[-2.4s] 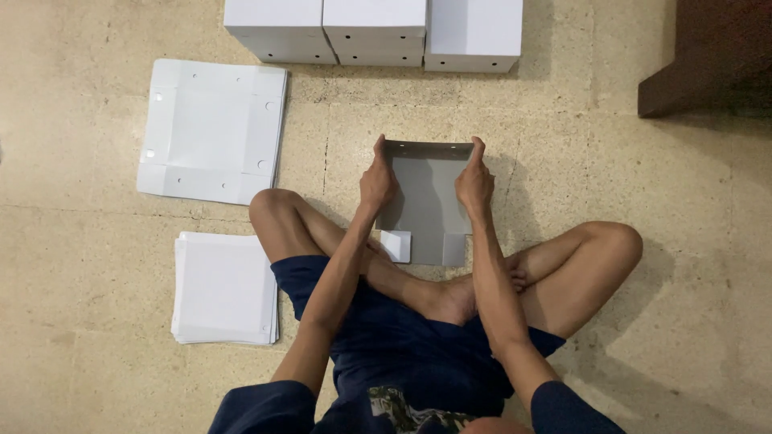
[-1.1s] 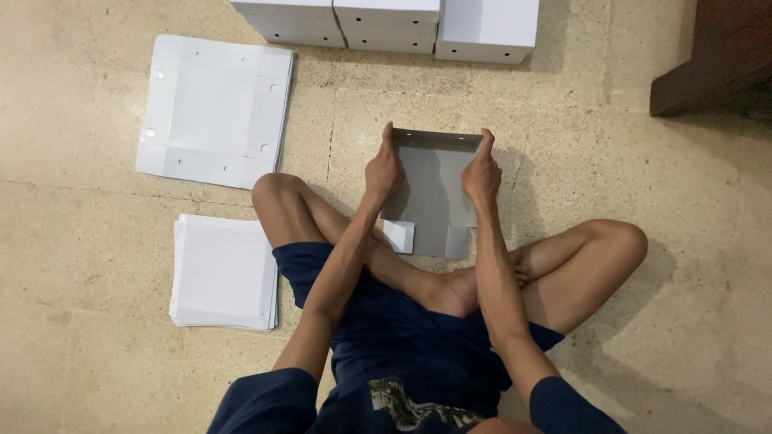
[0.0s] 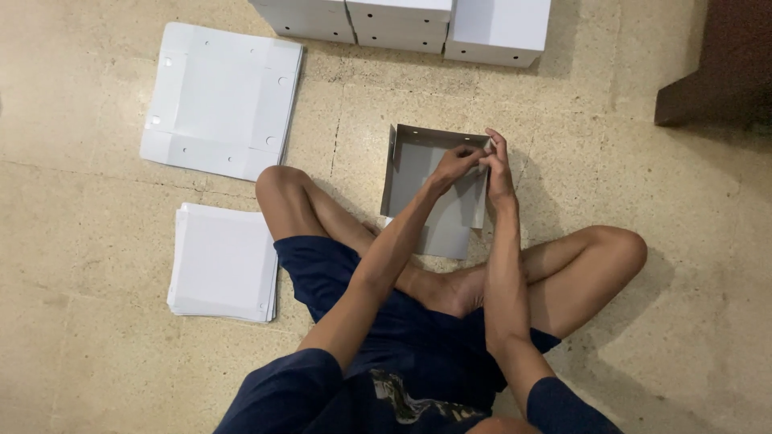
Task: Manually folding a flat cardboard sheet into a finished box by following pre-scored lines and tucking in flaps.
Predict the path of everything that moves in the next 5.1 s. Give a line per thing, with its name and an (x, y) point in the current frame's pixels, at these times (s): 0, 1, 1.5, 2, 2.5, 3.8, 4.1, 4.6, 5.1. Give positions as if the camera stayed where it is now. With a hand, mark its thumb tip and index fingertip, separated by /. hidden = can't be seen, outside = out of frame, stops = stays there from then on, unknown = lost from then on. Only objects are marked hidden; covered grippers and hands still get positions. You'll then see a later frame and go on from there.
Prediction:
partly folded grey and white cardboard box: (434, 189) (436, 188) (436, 188) (432, 185) (431, 178) (430, 178) (440, 177) (432, 166) (420, 159)
left hand: (489, 152)/(481, 153) (480, 150)/(482, 149) (485, 149)/(485, 146) (483, 148)/(486, 137) (477, 133)/(474, 129) (483, 202)/(482, 204) (488, 209)/(494, 208) (437, 222)/(444, 224) (395, 211)/(383, 204)
right hand: (480, 157)/(487, 127) (495, 146)/(496, 159) (492, 143)/(492, 158) (496, 137)/(489, 149) (483, 129)/(476, 132) (498, 182)/(512, 178) (520, 187)/(528, 184) (524, 183)/(547, 174) (485, 189)/(481, 201)

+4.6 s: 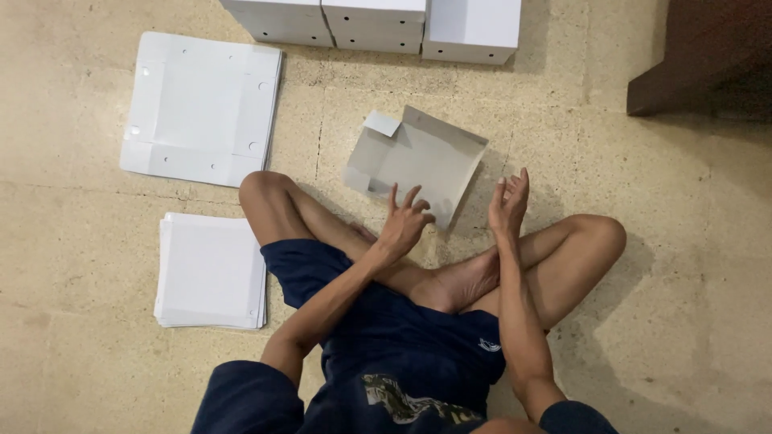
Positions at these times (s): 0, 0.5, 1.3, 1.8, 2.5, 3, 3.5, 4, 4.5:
left hand: (423, 221)/(429, 222) (381, 212)/(369, 206) (358, 215)/(356, 220) (363, 213)/(356, 214) (368, 214)/(360, 216) stops
right hand: (504, 179)/(524, 170) (468, 187)/(464, 199) (453, 217)/(459, 231) (456, 213)/(461, 234) (452, 214)/(459, 232) (449, 212)/(453, 225) stops

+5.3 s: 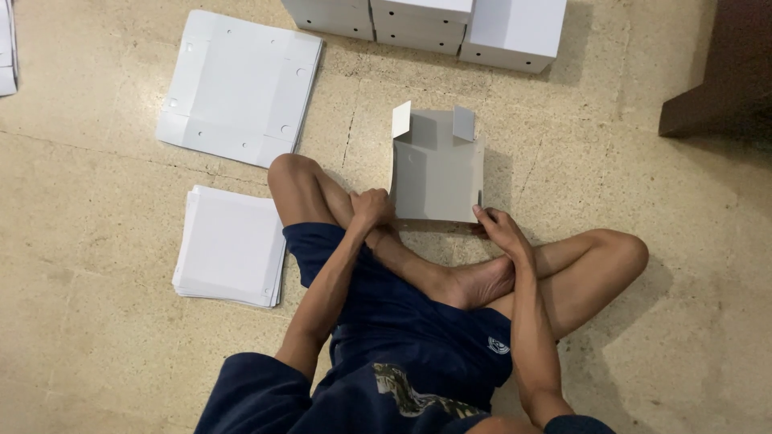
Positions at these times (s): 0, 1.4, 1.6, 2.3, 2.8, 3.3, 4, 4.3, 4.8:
left hand: (384, 202)/(384, 206) (478, 220)/(476, 217) (476, 218)/(476, 215) (475, 216)/(475, 210) (474, 215)/(476, 209) (472, 218)/(476, 211) (472, 219)/(478, 211) (474, 221)/(477, 211) (470, 227)/(469, 198)
right hand: (472, 206)/(474, 221) (486, 207)/(481, 218) (488, 209)/(488, 220) (482, 207)/(482, 220) (484, 208)/(482, 219) (483, 209)/(483, 221) (482, 210)/(480, 217) (482, 206)/(483, 214) (477, 215)/(479, 225)

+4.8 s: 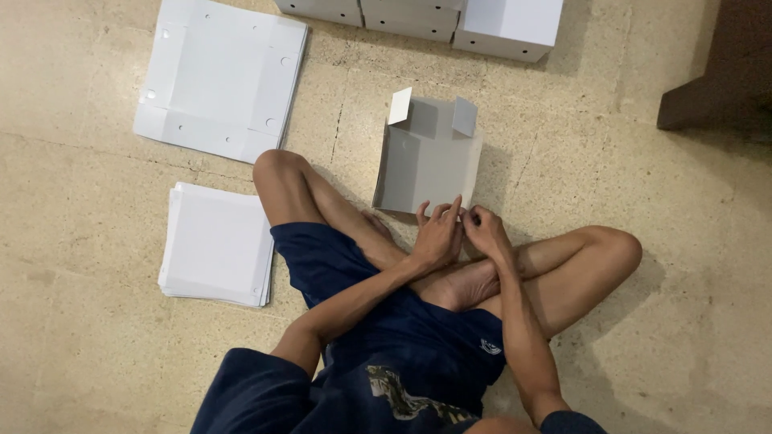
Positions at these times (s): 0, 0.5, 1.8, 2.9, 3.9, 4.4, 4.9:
partly folded grey and white cardboard box: (428, 158) (440, 168) stops
left hand: (459, 226)/(458, 197) (392, 199)/(369, 171) (379, 200)/(378, 214) stops
right hand: (466, 214)/(468, 223) (466, 225)/(474, 240) (467, 227)/(481, 233) (468, 228)/(478, 240) (470, 226)/(482, 234) stops

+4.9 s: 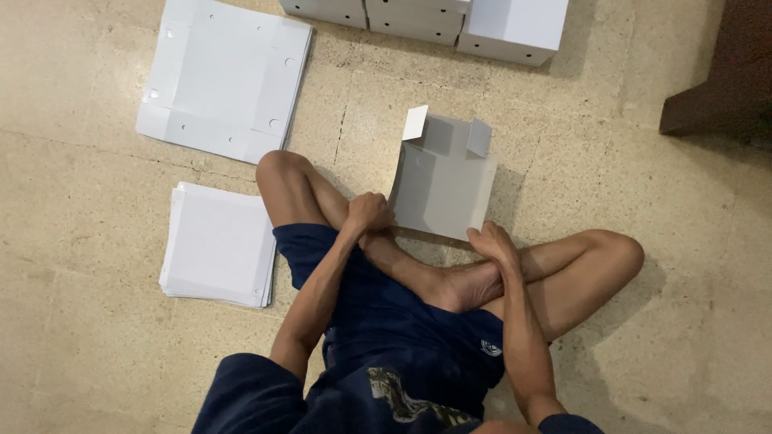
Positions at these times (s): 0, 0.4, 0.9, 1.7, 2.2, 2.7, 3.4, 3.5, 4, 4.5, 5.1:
left hand: (385, 208)/(380, 216) (384, 209)/(381, 213) (387, 209)/(380, 213) (391, 206)/(383, 211) (394, 203)/(385, 212) (396, 202)/(387, 212) stops
right hand: (468, 232)/(484, 237) (470, 231)/(483, 238) (473, 227)/(485, 235) (471, 222)/(487, 228) (467, 220)/(485, 225) (469, 219)/(485, 226) stops

